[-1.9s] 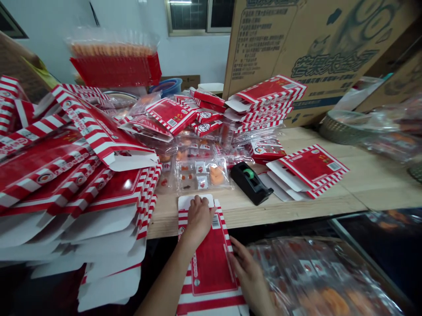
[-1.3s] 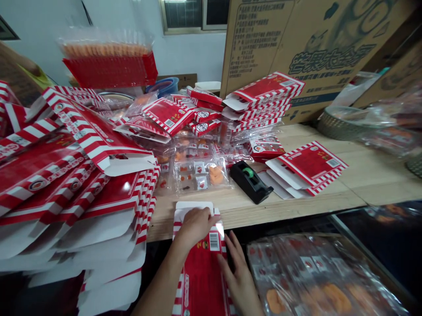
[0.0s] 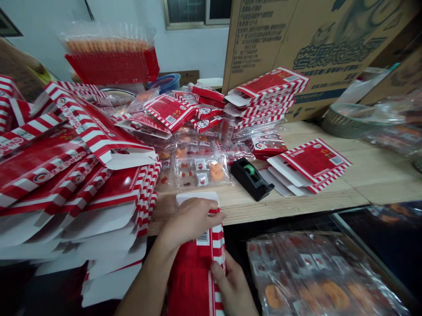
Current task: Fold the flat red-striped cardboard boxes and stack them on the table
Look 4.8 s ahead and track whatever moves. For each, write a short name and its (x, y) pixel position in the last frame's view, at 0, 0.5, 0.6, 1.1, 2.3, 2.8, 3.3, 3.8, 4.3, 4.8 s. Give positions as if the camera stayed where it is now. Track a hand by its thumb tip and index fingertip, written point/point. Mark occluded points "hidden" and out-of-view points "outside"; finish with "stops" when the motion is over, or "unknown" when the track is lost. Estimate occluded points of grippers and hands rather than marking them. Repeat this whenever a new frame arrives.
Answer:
red-striped cardboard box: (198, 268) (217, 248) (219, 261) (217, 271) (221, 287) (216, 283) (214, 271) (211, 272) (221, 276) (229, 288)
left hand: (225, 211)/(212, 225) (206, 223)/(197, 199) (205, 230)/(200, 205) (194, 221)/(193, 209) (198, 234)/(205, 220) (191, 226)/(200, 222) (188, 216)/(194, 215) (205, 214)/(216, 218) (230, 224)/(241, 230) (214, 215)/(223, 226)
right hand: (208, 259)/(200, 247) (242, 235)/(243, 219) (252, 233)/(262, 211) (250, 222)/(245, 227) (231, 233)/(223, 233) (249, 266)/(236, 240) (265, 179)/(265, 185) (270, 193)/(274, 203) (253, 251)/(263, 253) (253, 222)/(256, 244)

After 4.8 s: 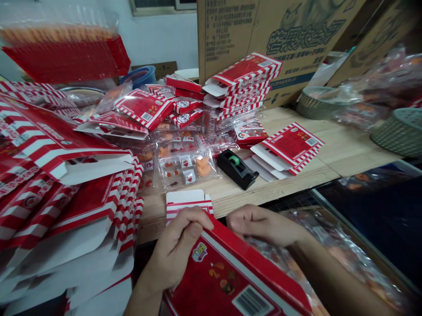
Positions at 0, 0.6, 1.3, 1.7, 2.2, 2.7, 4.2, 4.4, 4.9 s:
red-striped cardboard box: (221, 290) (165, 128) (182, 172) (161, 71) (144, 88) stops
red-striped cardboard box: (186, 205) (186, 205) (189, 268) (171, 270) (166, 281) (207, 289) (214, 314) outside (224, 315)
left hand: (197, 218)/(208, 227) (197, 201)/(198, 196) (209, 213)/(204, 221) (213, 216)/(204, 230) (197, 204)/(195, 223) (193, 228)/(179, 208) (200, 243)/(199, 222) (205, 245)/(209, 229) (200, 246)/(210, 243)
right hand: (236, 219)/(243, 239) (193, 91)/(193, 75) (202, 165)/(204, 167) (206, 79)/(201, 79) (212, 263)/(198, 242) (220, 262)/(214, 246) (225, 237)/(229, 239) (226, 244)/(233, 248) (239, 250)/(231, 253)

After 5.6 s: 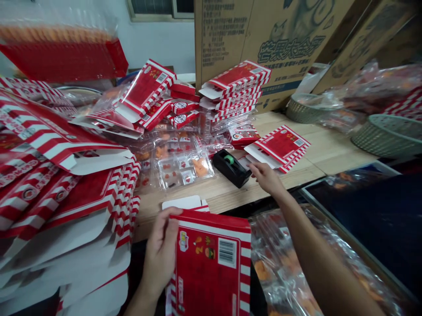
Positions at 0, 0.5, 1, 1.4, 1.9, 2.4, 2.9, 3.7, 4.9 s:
red-striped cardboard box: (210, 272) (205, 279) (209, 283) (213, 289) (222, 231) (108, 97) (114, 96) stops
red-striped cardboard box: (185, 207) (185, 207) (185, 207) (185, 207) (185, 207) (194, 252) (187, 259) (192, 262) (204, 260)
left hand: (176, 216)/(182, 214) (209, 219)/(222, 217) (216, 226)/(226, 223) (225, 249)/(234, 256) (168, 195)/(175, 187) (188, 211)/(193, 210) (197, 207)/(189, 223) (206, 214)/(195, 229) (202, 206)/(194, 223)
right hand: (247, 165)/(245, 168) (246, 177)/(244, 178) (241, 258)/(253, 261) outside/(239, 276) (240, 186)/(224, 167) (142, 118)/(138, 107) (212, 246)/(199, 224) (194, 270)/(184, 246) (218, 254)/(207, 224)

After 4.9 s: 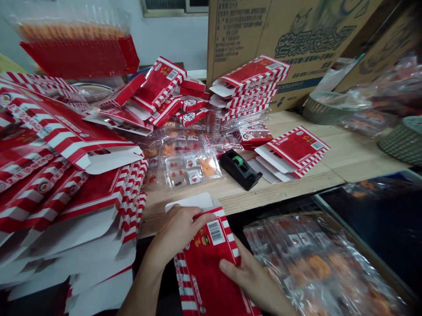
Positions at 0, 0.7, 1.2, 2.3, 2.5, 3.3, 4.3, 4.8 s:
red-striped cardboard box: (211, 268) (220, 255) (217, 244) (232, 237) (232, 243) (228, 266) (235, 281) (240, 283)
left hand: (209, 209)/(200, 225) (199, 202)/(196, 216) (210, 212)/(205, 225) (218, 219)/(200, 189) (214, 222)/(203, 195) (204, 221)/(207, 211) (213, 240)/(220, 219) (214, 239)/(215, 211)
right hand: (225, 261)/(213, 227) (265, 278)/(243, 246) (239, 292)/(231, 238) (239, 235)/(234, 228) (251, 226)/(256, 207) (256, 220)/(249, 213) (237, 226)/(223, 215) (239, 232)/(224, 227)

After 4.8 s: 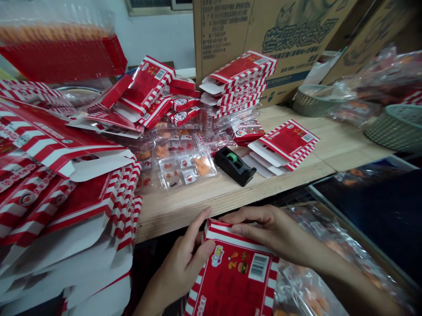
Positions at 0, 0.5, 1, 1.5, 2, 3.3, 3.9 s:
red-striped cardboard box: (232, 283) (232, 286) (221, 284) (224, 278) (207, 264) (215, 253) (290, 139)
left hand: (210, 239)/(210, 210) (203, 239)/(210, 224) (190, 233)/(194, 223) (199, 233)/(200, 225) (203, 208)/(207, 208) (183, 196)/(188, 196) (206, 206)/(210, 204)
right hand: (233, 230)/(219, 226) (246, 236)/(225, 225) (263, 269)/(249, 239) (251, 165)/(250, 170) (251, 175)/(249, 178) (243, 213)/(229, 226) (305, 149)/(314, 143)

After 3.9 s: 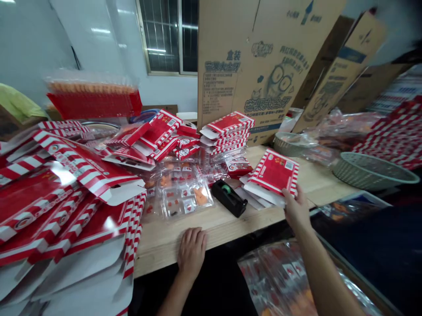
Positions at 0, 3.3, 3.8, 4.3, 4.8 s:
clear plastic candy tray: (187, 198) (187, 198) (187, 198) (196, 213) (194, 229)

